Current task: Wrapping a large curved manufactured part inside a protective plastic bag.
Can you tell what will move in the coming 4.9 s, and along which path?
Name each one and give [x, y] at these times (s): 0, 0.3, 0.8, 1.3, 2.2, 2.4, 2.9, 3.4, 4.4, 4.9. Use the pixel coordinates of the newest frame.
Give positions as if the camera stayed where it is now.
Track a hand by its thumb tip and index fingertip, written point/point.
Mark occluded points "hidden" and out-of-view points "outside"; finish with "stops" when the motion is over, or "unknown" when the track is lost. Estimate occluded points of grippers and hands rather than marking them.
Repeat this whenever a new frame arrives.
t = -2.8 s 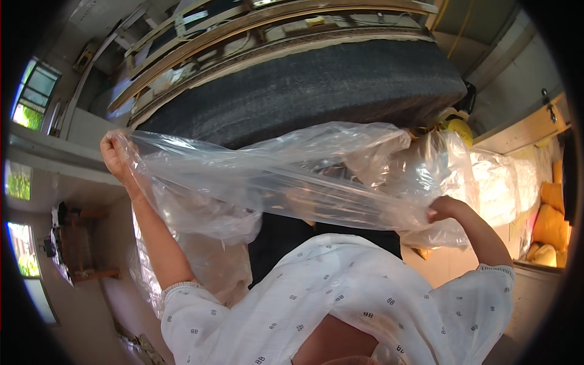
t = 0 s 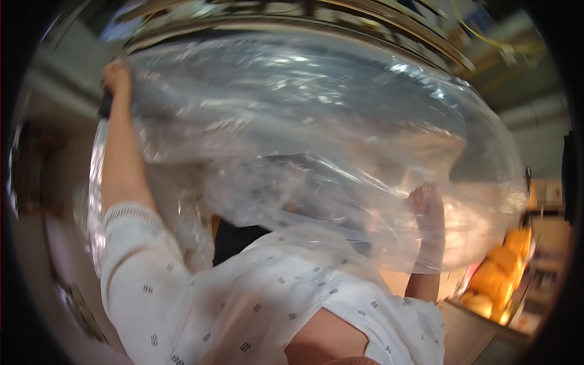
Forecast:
large clear plastic bag: [310, 141] [367, 145] [335, 140] [334, 141] [339, 148] [337, 151] [331, 149] [335, 155] [281, 99] [276, 95]
left hand: [118, 62]/[117, 64] [125, 58]/[122, 59] [103, 78]/[99, 79] [92, 84]/[90, 86] [75, 125]/[76, 123] [75, 122]/[76, 119] [65, 125]/[66, 122] [63, 163]/[64, 158] [145, 32]/[144, 35] [126, 44]/[132, 44]
right hand: [476, 164]/[463, 141] [529, 178]/[534, 175] [448, 129]/[453, 123] [451, 118]/[451, 121] [448, 130]/[457, 127] [445, 129]/[450, 133] [448, 126]/[448, 129] [443, 124]/[445, 123] [462, 84]/[462, 85] [468, 86]/[470, 91]

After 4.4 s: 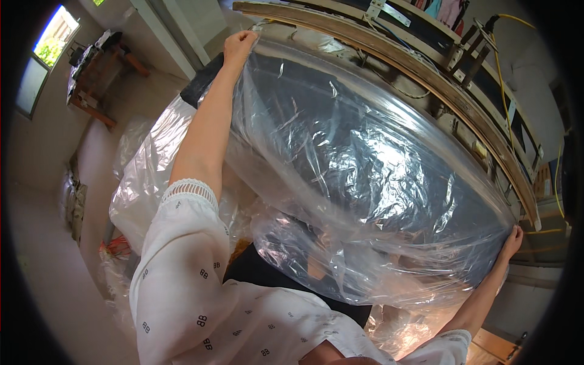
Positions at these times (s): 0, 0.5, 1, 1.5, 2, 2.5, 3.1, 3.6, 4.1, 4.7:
large clear plastic bag: [356, 178] [354, 172] [352, 167] [327, 184] [251, 206] [244, 242] [240, 242] [250, 251] [289, 267] [322, 268]
left hand: [256, 34]/[254, 36] [233, 35]/[239, 37] [244, 41]/[245, 45] [213, 73]/[216, 72] [181, 119]/[183, 118] [192, 158]/[190, 149] [197, 172]/[198, 179] [201, 183]/[199, 196] [230, 190]/[221, 195] [258, 197]/[253, 192]
right hand: [516, 226]/[516, 226] [520, 230]/[519, 235] [520, 226]/[516, 230] [512, 255]/[515, 257] [373, 186]/[365, 177] [216, 156]/[220, 158] [217, 164]/[218, 174] [220, 185]/[225, 183] [256, 209]/[256, 205] [353, 201]/[355, 189]

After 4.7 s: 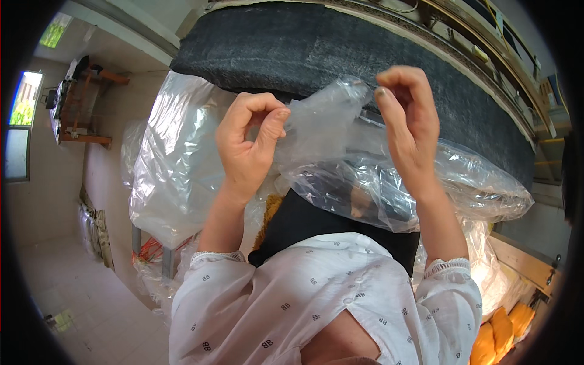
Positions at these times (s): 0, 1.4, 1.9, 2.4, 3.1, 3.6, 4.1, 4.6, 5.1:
large clear plastic bag: [374, 173] [375, 189] [377, 184] [385, 185] [387, 185] [373, 166] [380, 179] [427, 207] [413, 215]
left hand: [287, 116]/[280, 113] [329, 122]/[326, 108] [334, 119]/[324, 115] [340, 119]/[331, 115] [338, 119]/[344, 137] [143, 68]/[146, 55] [104, 55]/[101, 47] [454, 189]/[454, 184] [116, 76]/[117, 70]
right hand: [384, 96]/[383, 84] [378, 142]/[371, 147] [390, 139]/[380, 156] [393, 144]/[384, 160] [396, 151]/[388, 173] [419, 173]/[427, 149] [480, 202]/[479, 212] [496, 219]/[497, 223] [462, 265]/[461, 264]

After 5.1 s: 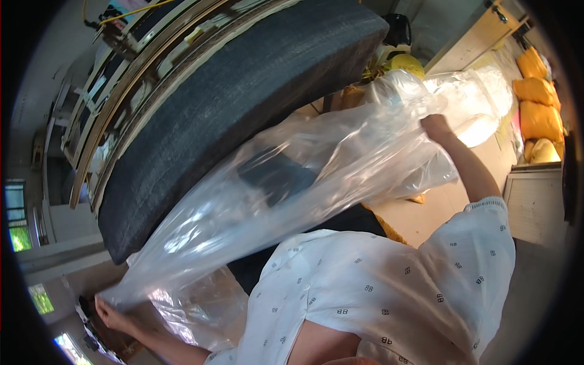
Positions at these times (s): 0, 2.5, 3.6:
large clear plastic bag: [283, 192] [222, 183] [253, 145]
left hand: [99, 297]/[98, 293] [103, 216]/[104, 217] [109, 238]/[109, 241]
right hand: [428, 127]/[426, 126] [381, 131]/[359, 113] [338, 31]/[347, 20]

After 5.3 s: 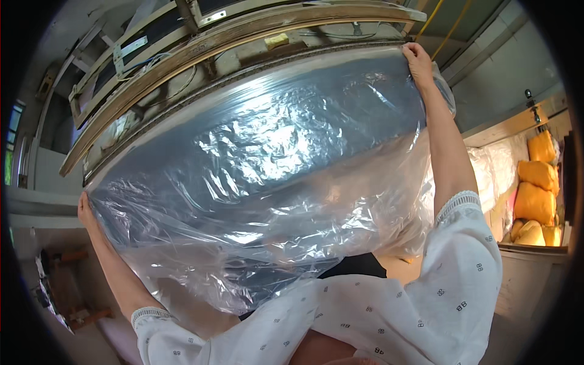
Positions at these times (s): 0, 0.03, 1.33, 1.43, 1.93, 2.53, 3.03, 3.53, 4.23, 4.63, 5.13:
large clear plastic bag: [269, 178] [271, 175] [277, 181] [276, 187] [343, 217] [343, 210] [335, 160] [263, 205] [227, 205] [215, 258] [304, 198]
left hand: [82, 194]/[84, 190] [83, 190]/[85, 187] [65, 198]/[67, 198] [61, 211]/[61, 212] [390, 127]/[379, 112] [105, 212]/[107, 212] [102, 240]/[104, 243] [112, 183]/[111, 185] [112, 174]/[113, 178] [113, 171]/[113, 172] [108, 206]/[106, 206]
right hand: [406, 46]/[405, 46] [405, 46]/[404, 46] [410, 57]/[415, 65] [405, 70]/[412, 80] [435, 126]/[440, 129] [493, 144]/[493, 145] [422, 80]/[424, 76] [415, 52]/[418, 45] [170, 149]/[170, 155] [530, 272]/[530, 272] [414, 151]/[415, 146]

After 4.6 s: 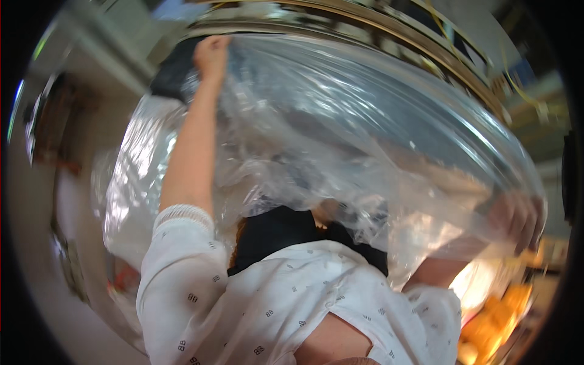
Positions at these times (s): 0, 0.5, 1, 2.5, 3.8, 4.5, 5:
large clear plastic bag: [347, 151] [381, 170] [376, 165] [359, 135] [380, 126] [388, 172] [432, 181]
left hand: [228, 37]/[223, 39] [192, 60]/[186, 60] [184, 61]/[178, 63] [199, 37]/[197, 39] [176, 18]/[178, 19] [156, 107]/[156, 91] [458, 146]/[462, 141]
right hand: [531, 250]/[533, 244] [457, 192]/[458, 190] [461, 146]/[466, 148] [472, 110]/[471, 111] [481, 125]/[477, 126] [448, 148]/[449, 138] [459, 170]/[460, 149]

